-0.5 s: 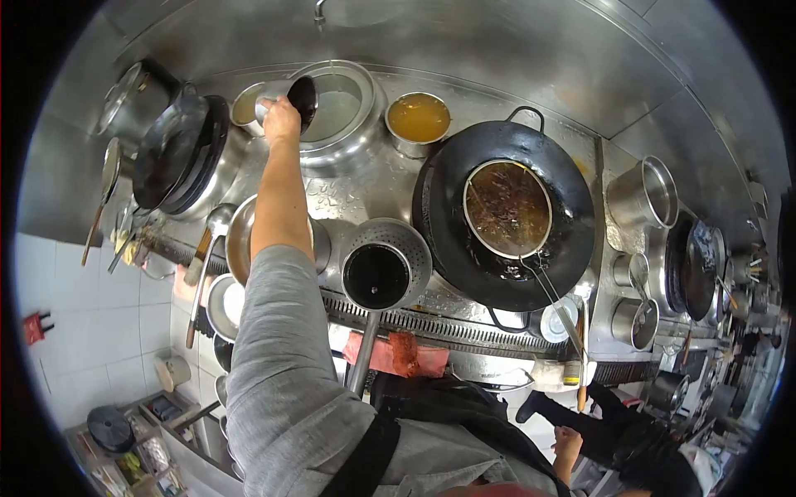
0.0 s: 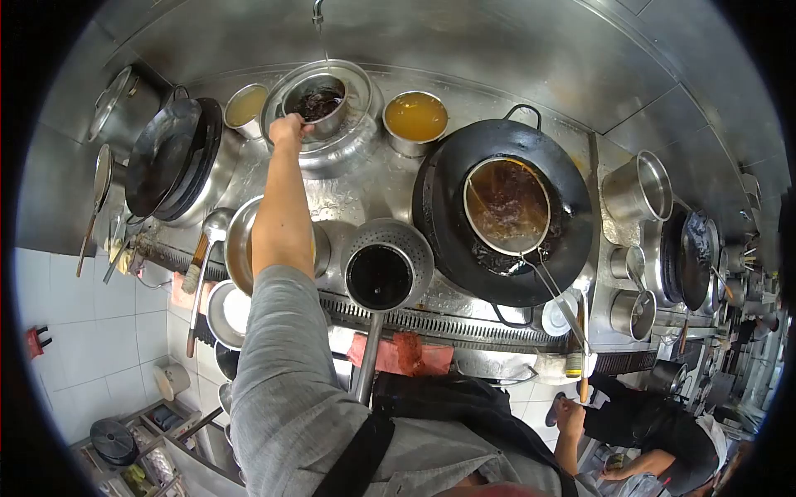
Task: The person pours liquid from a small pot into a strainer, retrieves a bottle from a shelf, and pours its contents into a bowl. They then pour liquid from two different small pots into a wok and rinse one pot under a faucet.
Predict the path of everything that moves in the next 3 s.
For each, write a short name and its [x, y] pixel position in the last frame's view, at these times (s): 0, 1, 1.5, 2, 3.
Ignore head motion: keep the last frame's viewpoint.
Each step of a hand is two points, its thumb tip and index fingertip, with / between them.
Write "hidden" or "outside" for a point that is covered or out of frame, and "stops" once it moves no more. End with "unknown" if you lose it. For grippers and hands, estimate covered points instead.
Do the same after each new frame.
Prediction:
small steel pot: [316, 104] [299, 132] [300, 101] [329, 111] [337, 125]
left hand: [297, 114]/[298, 116] [282, 134]/[283, 128] [293, 103]/[294, 98] [322, 116]/[319, 114] [309, 124]/[310, 122]
right hand: [556, 400]/[562, 398] [557, 386]/[560, 385] [557, 398]/[560, 397] [552, 412]/[554, 412] [548, 396]/[551, 395]

